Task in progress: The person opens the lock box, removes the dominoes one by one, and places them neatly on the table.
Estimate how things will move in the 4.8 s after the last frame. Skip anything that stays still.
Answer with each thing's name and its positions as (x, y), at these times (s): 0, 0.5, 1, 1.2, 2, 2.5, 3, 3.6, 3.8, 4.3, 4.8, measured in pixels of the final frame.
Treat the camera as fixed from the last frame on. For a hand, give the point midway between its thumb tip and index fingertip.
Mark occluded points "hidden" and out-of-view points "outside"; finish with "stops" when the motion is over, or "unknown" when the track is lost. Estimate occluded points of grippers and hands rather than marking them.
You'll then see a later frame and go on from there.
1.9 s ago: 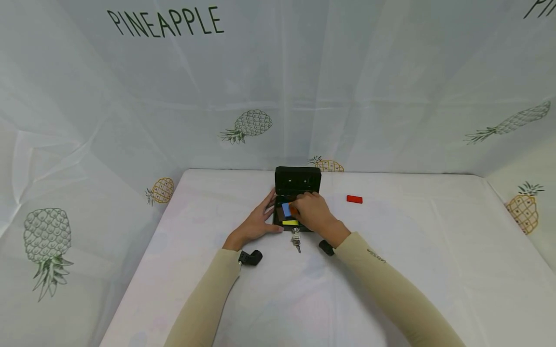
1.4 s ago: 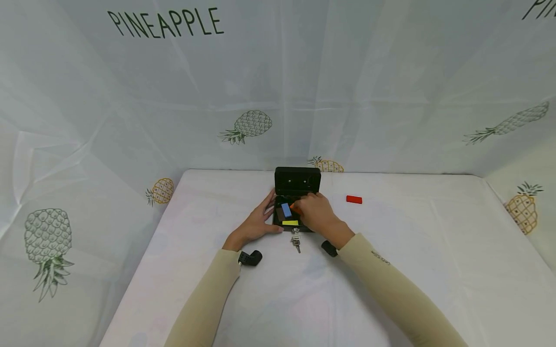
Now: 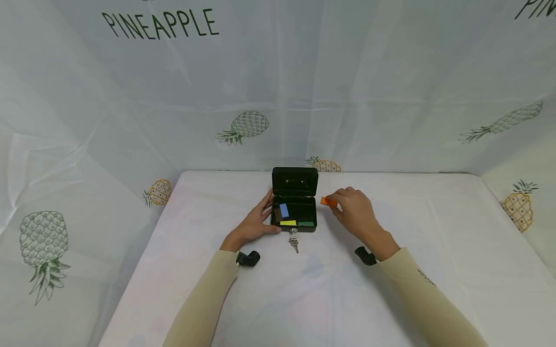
orange domino: (328, 201) (348, 205) stops
right hand: (333, 205) (356, 208) (360, 211) (359, 211) (359, 209) (345, 211) (321, 215) (304, 221) stops

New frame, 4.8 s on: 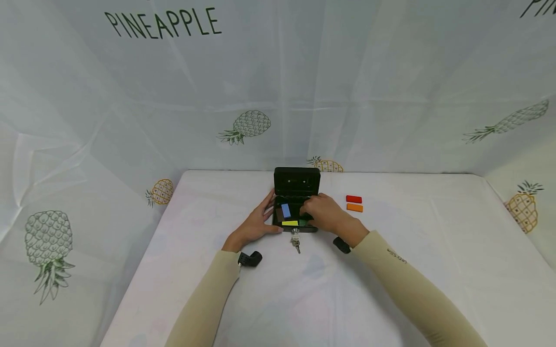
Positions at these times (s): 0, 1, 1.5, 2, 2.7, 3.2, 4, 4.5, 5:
green domino: (304, 223) (305, 216) (319, 209) (342, 210) (356, 215) stops
right hand: (307, 223) (305, 219) (320, 214) (344, 214) (359, 219) (358, 218) (342, 219) (307, 222) (293, 221)

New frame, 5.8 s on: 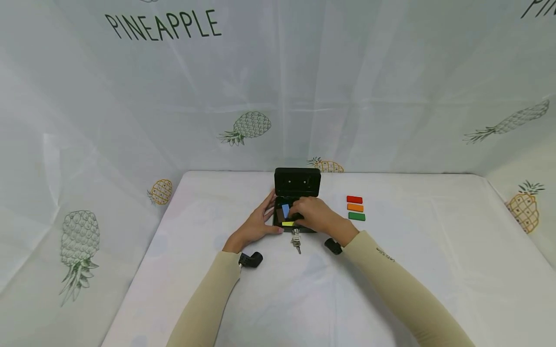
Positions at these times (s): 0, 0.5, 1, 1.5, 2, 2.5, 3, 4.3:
yellow domino: (288, 224) (287, 224) (289, 223) (290, 222) (292, 220) (293, 220) (298, 216) (338, 213)
right hand: (293, 224) (292, 224) (292, 222) (293, 221) (294, 222) (294, 222) (298, 220) (343, 218)

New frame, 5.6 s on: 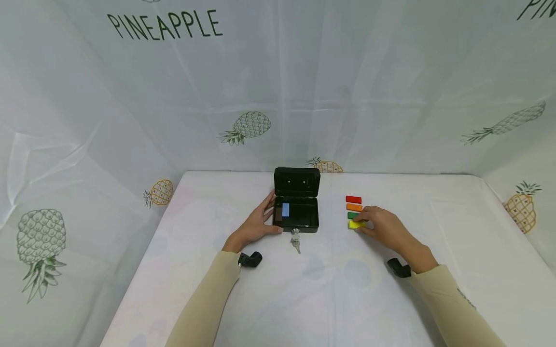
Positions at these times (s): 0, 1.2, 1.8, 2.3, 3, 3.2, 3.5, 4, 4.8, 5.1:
right hand: (361, 230) (359, 229) (344, 226) (323, 223) (302, 219) (298, 217) (293, 215) stops

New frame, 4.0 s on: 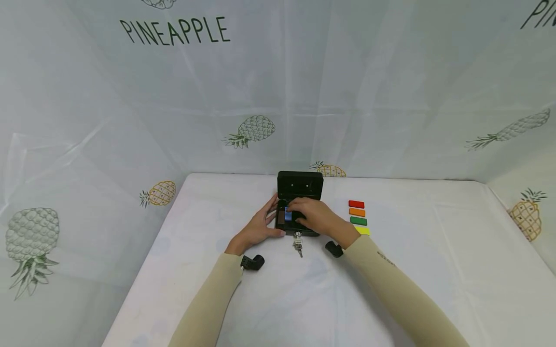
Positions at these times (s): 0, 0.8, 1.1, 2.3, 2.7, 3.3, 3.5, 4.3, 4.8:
blue domino: (288, 215) (289, 216) (289, 217) (295, 220) (301, 218) (325, 217) (333, 219) (354, 234) (359, 239)
right hand: (293, 218) (292, 220) (293, 221) (297, 222) (304, 221) (330, 221) (339, 224) (362, 239) (366, 245)

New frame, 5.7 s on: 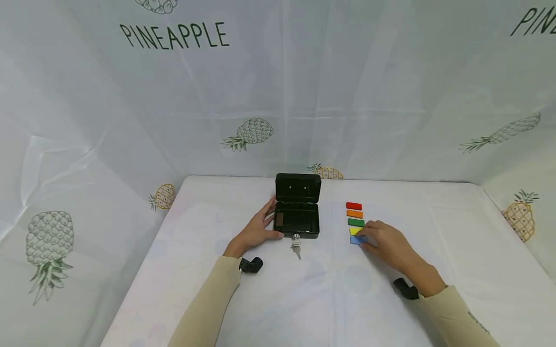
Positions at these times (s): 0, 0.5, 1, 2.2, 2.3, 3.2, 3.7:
right hand: (364, 245) (343, 234) (310, 223) (284, 224) stops

